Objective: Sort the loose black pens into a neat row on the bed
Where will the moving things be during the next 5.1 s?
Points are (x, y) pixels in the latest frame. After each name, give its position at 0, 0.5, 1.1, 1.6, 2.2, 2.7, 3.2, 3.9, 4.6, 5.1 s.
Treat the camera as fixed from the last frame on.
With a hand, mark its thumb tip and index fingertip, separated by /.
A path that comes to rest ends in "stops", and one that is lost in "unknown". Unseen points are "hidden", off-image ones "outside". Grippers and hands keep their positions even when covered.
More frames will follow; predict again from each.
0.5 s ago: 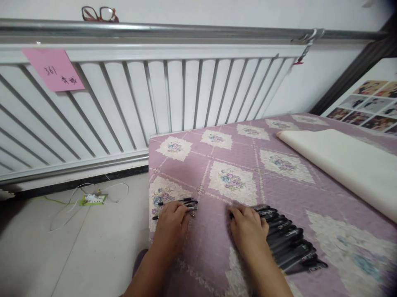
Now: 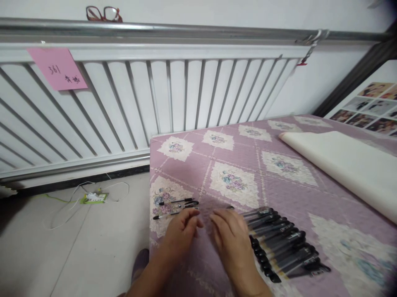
black gel pen: (218, 214) (192, 212) (206, 220) (211, 224) (204, 222) (202, 223) (201, 223) (200, 222) (199, 222) (195, 222)
left hand: (197, 216)/(201, 213) (198, 215)/(199, 208) (202, 224)/(207, 228) (204, 230)/(205, 243) (201, 230)/(202, 232) (198, 226)/(200, 233) (198, 226)/(200, 231) (196, 225)/(199, 232) (194, 225)/(197, 231) (195, 224)/(200, 226)
right hand: (215, 222)/(209, 216) (197, 236)/(195, 227) (212, 213)/(213, 206) (230, 208)/(230, 200) (208, 214)/(209, 221) (207, 214)/(206, 214) (205, 215)/(205, 218) (204, 216)/(204, 217) (208, 214)/(206, 213) (199, 220)/(195, 217)

